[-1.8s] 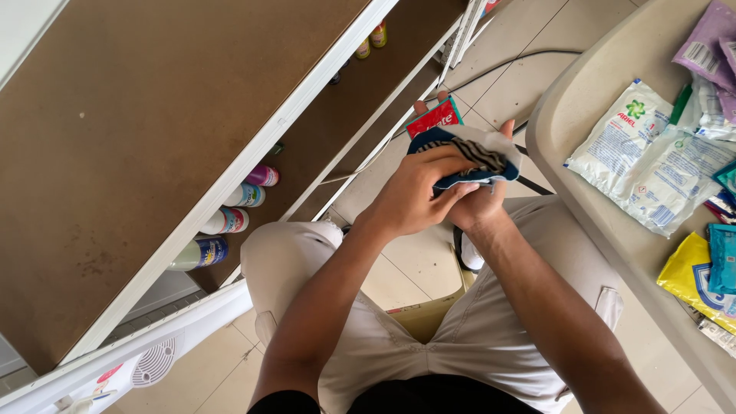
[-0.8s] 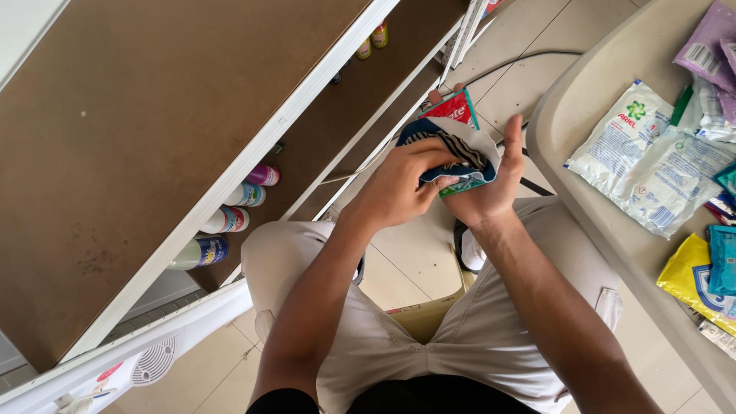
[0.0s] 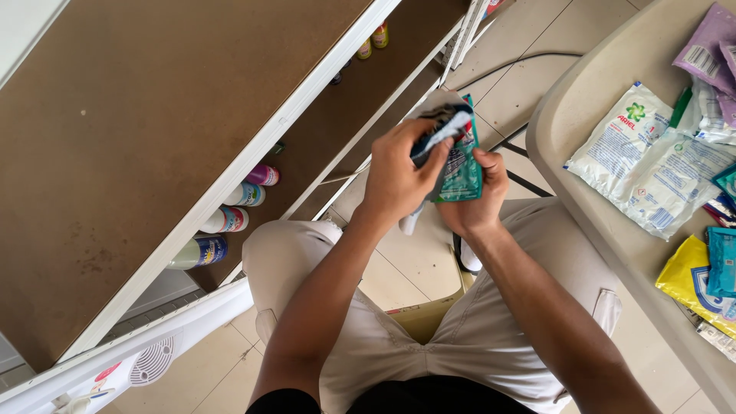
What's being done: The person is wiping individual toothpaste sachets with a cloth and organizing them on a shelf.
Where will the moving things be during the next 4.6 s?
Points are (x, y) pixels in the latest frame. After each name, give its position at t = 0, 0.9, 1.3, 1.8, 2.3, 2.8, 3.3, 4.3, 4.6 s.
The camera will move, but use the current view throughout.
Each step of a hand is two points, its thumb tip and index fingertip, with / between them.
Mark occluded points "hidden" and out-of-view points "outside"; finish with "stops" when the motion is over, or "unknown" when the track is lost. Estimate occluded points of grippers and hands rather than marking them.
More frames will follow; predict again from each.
grey and blue striped cloth: (438, 127) (432, 108) (464, 157) (460, 161) (440, 122) (419, 100) (426, 114) (422, 100) (421, 94)
red and teal Colgate sachet: (459, 155) (449, 159) (474, 129) (467, 130) (456, 159) (451, 157) (459, 152) (453, 156) (447, 156)
left hand: (453, 147)/(445, 135) (445, 124)/(436, 119) (476, 171)/(466, 162) (471, 177)/(459, 171) (454, 138)/(442, 132) (434, 122)/(424, 117) (437, 126)/(425, 122) (433, 121)/(424, 114) (432, 120)/(423, 111)
right hand: (477, 147)/(451, 139) (467, 155)/(445, 150) (525, 115)/(471, 99) (534, 121)/(474, 94) (479, 133)/(444, 137) (481, 140)/(454, 146) (487, 138)/(461, 138) (482, 142)/(456, 142) (479, 143)/(452, 142)

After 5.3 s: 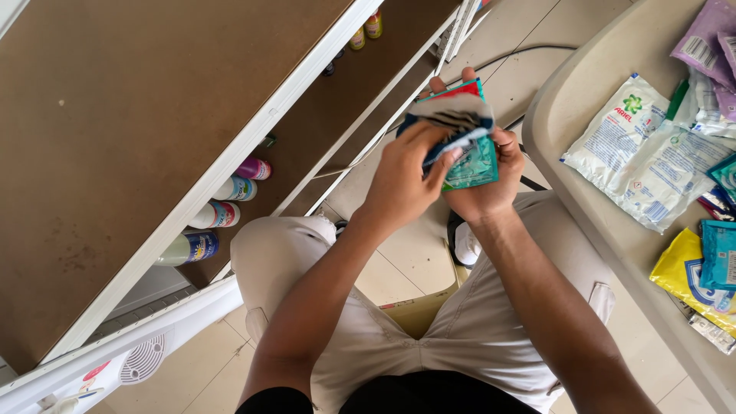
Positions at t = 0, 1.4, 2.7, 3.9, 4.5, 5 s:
grey and blue striped cloth: (451, 124) (469, 152) (469, 154) (465, 153) (429, 102) (427, 88)
red and teal Colgate sachet: (466, 144) (448, 115) (448, 116) (462, 119) (441, 157) (440, 158)
left hand: (461, 152)/(457, 139) (472, 185)/(477, 171) (470, 184)/(474, 171) (470, 169)/(460, 158) (436, 116)/(430, 111) (440, 121)/(442, 104)
right hand: (493, 132)/(464, 71) (510, 121)/(456, 76) (542, 113)/(454, 92) (527, 109)/(462, 75) (466, 135)/(428, 128) (483, 132)/(434, 109)

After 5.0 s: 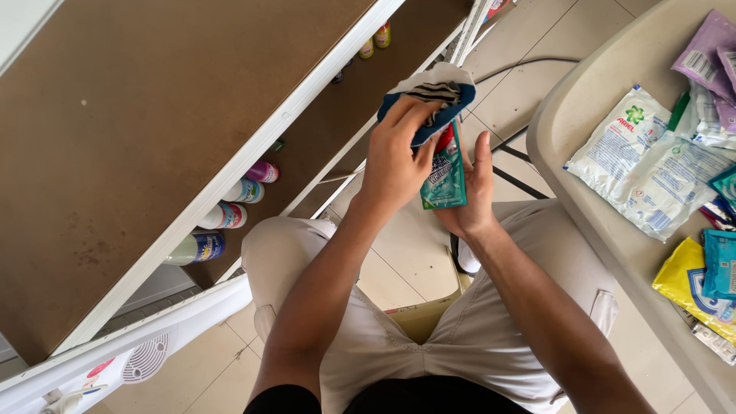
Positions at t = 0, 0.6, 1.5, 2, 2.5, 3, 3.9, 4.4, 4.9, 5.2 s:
grey and blue striped cloth: (432, 97) (453, 126) (428, 100) (406, 91) (392, 132) (421, 149) (424, 119) (428, 125) (419, 106) (433, 118)
red and teal Colgate sachet: (444, 164) (455, 170) (450, 156) (443, 157) (435, 148) (442, 171) (439, 164) (441, 169) (437, 166) (448, 164)
left hand: (444, 129)/(446, 112) (457, 159)/(463, 146) (437, 131)/(436, 115) (408, 105)/(404, 96) (430, 124)/(416, 129) (446, 134)/(432, 133) (434, 130)/(428, 128) (443, 138)/(434, 133) (437, 130)/(430, 123) (448, 147)/(447, 134)
right hand: (486, 140)/(438, 117) (514, 131)/(447, 104) (482, 142)/(453, 141) (470, 151)/(435, 121) (462, 148)/(454, 101) (459, 138)/(446, 100) (475, 138)/(434, 119) (479, 137)/(431, 124) (476, 135)/(429, 119) (509, 129)/(435, 119)

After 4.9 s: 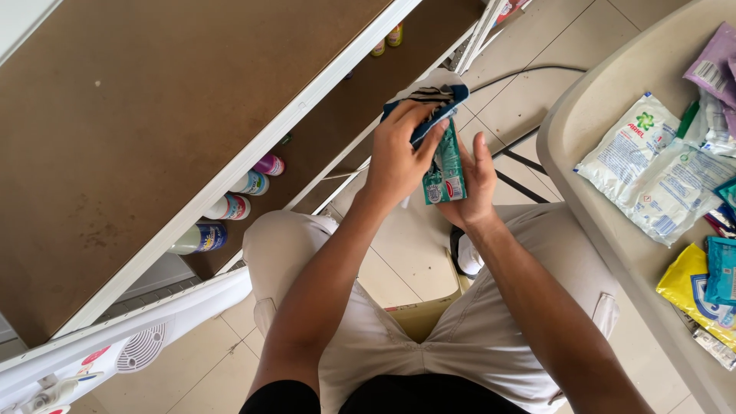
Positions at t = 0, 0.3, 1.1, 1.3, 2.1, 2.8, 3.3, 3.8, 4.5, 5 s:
grey and blue striped cloth: (432, 101) (446, 114) (462, 132) (456, 124) (472, 147) (469, 149) (478, 158) (462, 127) (443, 111) (437, 122)
red and teal Colgate sachet: (445, 163) (458, 160) (465, 164) (462, 164) (461, 114) (473, 114) (481, 120) (475, 162) (463, 161) (462, 157)
left hand: (449, 126)/(441, 119) (459, 143)/(458, 131) (465, 155)/(466, 143) (467, 157)/(467, 145) (471, 177)/(476, 166) (464, 180)/(477, 166) (468, 193)/(481, 183) (470, 158)/(476, 143) (448, 130)/(447, 116) (454, 123)/(448, 126)
right hand: (487, 133)/(438, 116) (522, 127)/(447, 115) (542, 120)/(454, 114) (520, 122)/(452, 106) (535, 121)/(457, 92) (545, 122)/(467, 87) (564, 119)/(481, 82) (524, 126)/(466, 108) (485, 148)/(458, 140) (477, 157)/(453, 144)

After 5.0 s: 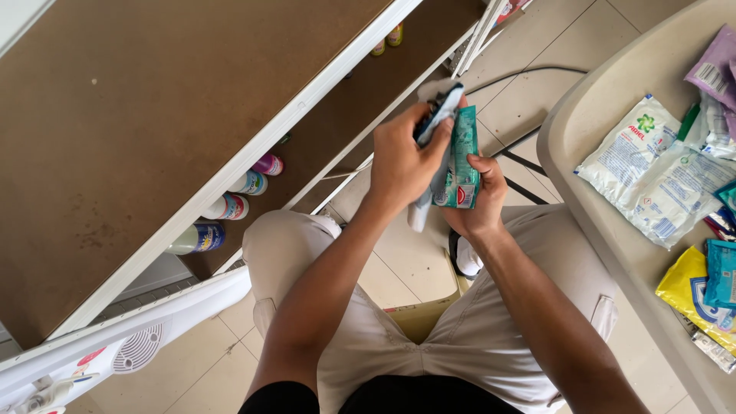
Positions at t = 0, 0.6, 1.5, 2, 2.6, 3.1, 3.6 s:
grey and blue striped cloth: (435, 124) (434, 111) (489, 170) (423, 164) (432, 152) (393, 130) hidden
red and teal Colgate sachet: (460, 159) (453, 165) (497, 120) (482, 141) (446, 135) (419, 167) outside
left hand: (453, 126)/(446, 129) (449, 116)/(439, 115) (492, 182)/(485, 172) (443, 128)/(436, 144) (445, 164)/(440, 150) (401, 142)/(388, 128) (426, 209)/(423, 196)
right hand: (475, 159)/(451, 146) (463, 162)/(441, 144) (527, 109)/(499, 105) (518, 131)/(480, 94) (442, 151)/(448, 116) (442, 166)/(472, 131) (222, 355)/outside

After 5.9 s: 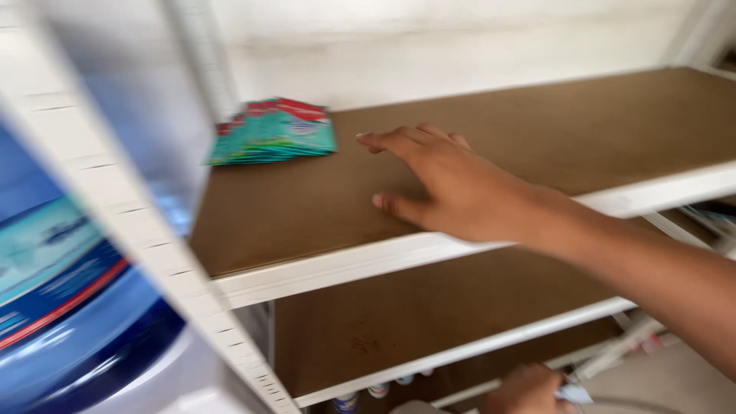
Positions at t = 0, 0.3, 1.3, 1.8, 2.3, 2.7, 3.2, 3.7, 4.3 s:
grey and blue striped cloth: hidden hidden hidden hidden hidden (452, 380) (579, 368) (621, 375) (622, 363)
red and teal Colgate sachet: outside outside (526, 321) (523, 331) (567, 374) (568, 376) (597, 401) (603, 405) (596, 405)
right hand: (376, 206)/(369, 148) (464, 347)/(439, 304) (521, 338)/(554, 312) (536, 354)/(545, 323) outside/(629, 346) outside/(597, 361) outside/(629, 385) outside/(628, 380) outside/(624, 383)

